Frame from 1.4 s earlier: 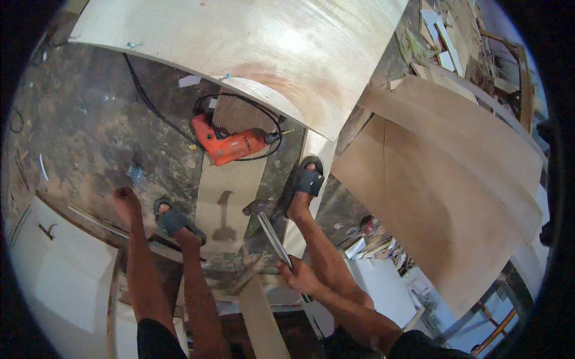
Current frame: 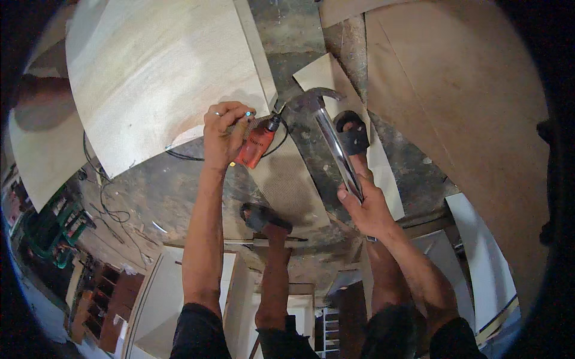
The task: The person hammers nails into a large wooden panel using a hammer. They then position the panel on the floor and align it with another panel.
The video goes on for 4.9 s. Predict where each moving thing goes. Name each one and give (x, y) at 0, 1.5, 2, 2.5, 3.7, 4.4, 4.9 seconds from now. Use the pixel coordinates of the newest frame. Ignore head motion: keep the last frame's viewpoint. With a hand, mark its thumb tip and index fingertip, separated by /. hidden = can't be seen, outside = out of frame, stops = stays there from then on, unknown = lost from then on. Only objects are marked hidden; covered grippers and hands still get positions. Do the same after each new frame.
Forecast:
claw hammer with chrome handle: (332, 139) (304, 135) (301, 124) (425, 209) (415, 254) hidden hidden
left hand: (247, 117)/(250, 112) (253, 115)/(254, 108) (238, 119)/(247, 91) (267, 244)/(259, 223) (218, 194)/(212, 192) unknown
right hand: (342, 193)/(346, 188) (332, 180)/(340, 173) (334, 172)/(341, 167) (421, 256)/(425, 250) (420, 307)/(421, 305) unknown

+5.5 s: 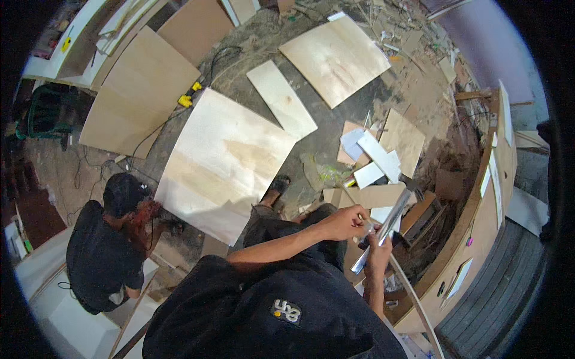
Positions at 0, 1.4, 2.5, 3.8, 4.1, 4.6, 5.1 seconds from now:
claw hammer with chrome handle: (388, 224) (320, 94) (271, 138) (254, 133) (261, 138) (297, 124) (291, 125)
small plastic bag of blue nails: (364, 230) (339, 127) (291, 154) (250, 175) (249, 178) (253, 159) (253, 159)
left hand: (363, 231)/(364, 221) (331, 133)/(329, 131) (293, 157)/(291, 159) (244, 178)/(244, 180) (249, 181)/(248, 186) (280, 141)/(261, 129) (282, 138)/(262, 127)
right hand: (370, 230)/(372, 228) (339, 124)/(333, 118) (292, 147)/(289, 145) (276, 133)/(273, 130) (284, 137)/(279, 133) (306, 127)/(308, 136) (300, 127)/(306, 136)

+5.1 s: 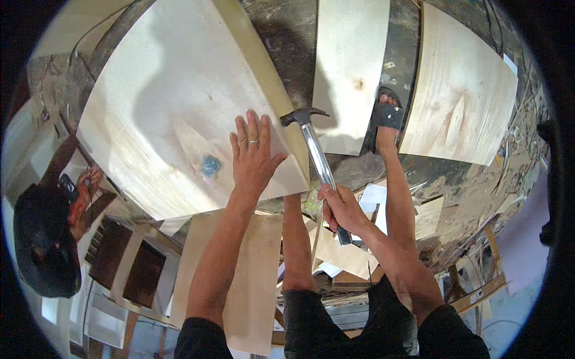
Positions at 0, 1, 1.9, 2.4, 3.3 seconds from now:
claw hammer with chrome handle: (317, 157) (229, 146) (232, 148) (350, 111) outside
blue nail: hidden hidden hidden (192, 62) outside
left hand: (285, 156)/(264, 116) (205, 174)/(206, 176) (201, 188)/(197, 186) (184, 66)/(184, 60) outside
right hand: (327, 184)/(322, 200) (268, 175)/(260, 157) (265, 165)/(255, 144) (348, 148)/(348, 137) outside/(285, 5)

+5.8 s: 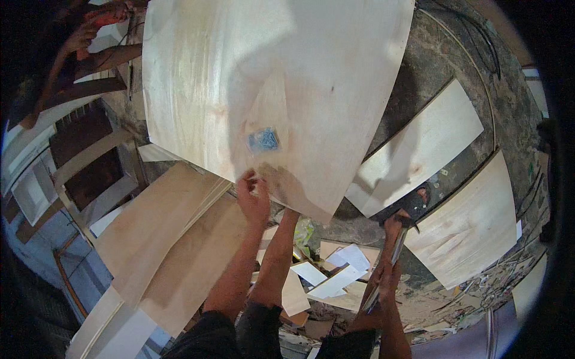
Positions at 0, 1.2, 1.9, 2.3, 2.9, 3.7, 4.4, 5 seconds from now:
claw hammer with chrome handle: (395, 250) (370, 244) (372, 242) (381, 237) (426, 130) (424, 110) (421, 105) (413, 106)
blue nail: hidden (228, 153) (306, 98) (368, 63) (388, 60) (389, 62) (393, 64) (393, 64)
left hand: (264, 176)/(257, 169) (227, 155)/(229, 157) (357, 61)/(347, 61) (353, 66)/(358, 59) (379, 64)/(384, 56) (379, 66)/(384, 58) (383, 80)/(387, 50) (384, 89)/(384, 41)
right hand: (389, 256)/(389, 252) (361, 251)/(357, 258) (362, 250)/(360, 257) (372, 243)/(369, 248) (415, 178)/(414, 175) (424, 162)/(428, 156) (425, 162)/(434, 151) (427, 158)/(433, 151)

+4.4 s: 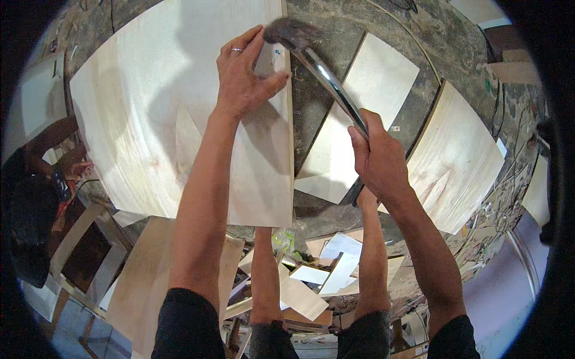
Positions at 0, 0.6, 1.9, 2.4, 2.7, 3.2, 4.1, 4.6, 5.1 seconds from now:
claw hammer with chrome handle: (323, 76) (317, 81) (323, 267) (343, 269) (317, 271) (330, 261) (327, 181) (317, 178) (316, 182)
small plastic bag of blue nails: hidden hidden (207, 162) (206, 151) (200, 149) (208, 163) stops
blue nail: hidden hidden hidden hidden hidden (233, 200) (282, 150) (283, 150) hidden
left hand: (281, 71)/(272, 41) (286, 79)/(266, 34) (198, 174)/(196, 173) (203, 165)/(197, 163) (197, 166)/(191, 166) (229, 199)/(230, 186) (280, 144)/(278, 137) (281, 147)/(276, 139) (280, 147)/(271, 137)
right hand: (352, 131)/(358, 116) (354, 126)/(360, 116) (315, 289)/(315, 292) (333, 286)/(334, 283) (309, 287)/(308, 290) (324, 274)/(326, 270) (322, 220)/(324, 215) (325, 222)/(332, 213) (330, 222)/(338, 210)

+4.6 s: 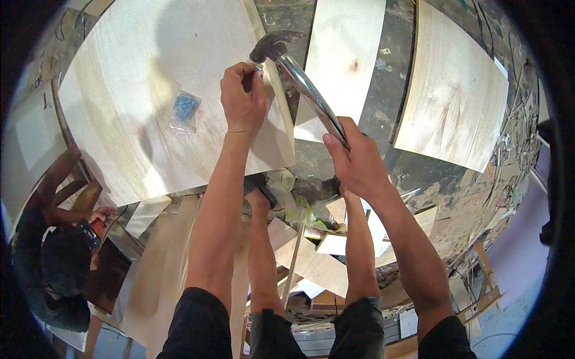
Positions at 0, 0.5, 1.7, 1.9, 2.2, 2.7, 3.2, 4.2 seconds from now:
claw hammer with chrome handle: (304, 88) (306, 96) (347, 146) (348, 202) (341, 214) (346, 210) (339, 203) (314, 164)
small plastic bag of blue nails: (185, 109) (185, 109) (185, 109) (185, 109) (186, 108) (187, 108) (183, 109) (171, 116)
left hand: (259, 73)/(250, 66) (259, 75)/(245, 65) (248, 129)/(241, 114) (191, 144)/(187, 140) (178, 122)/(182, 133) (182, 129)/(180, 119) (182, 124)/(178, 122) (169, 137)/(163, 137)
right hand: (329, 139)/(336, 131) (337, 140)/(342, 126) (343, 189)/(350, 175) (345, 228)/(352, 209) (341, 242)/(345, 220) (334, 235)/(334, 232) (330, 229)/(329, 231) (286, 168)/(287, 169)

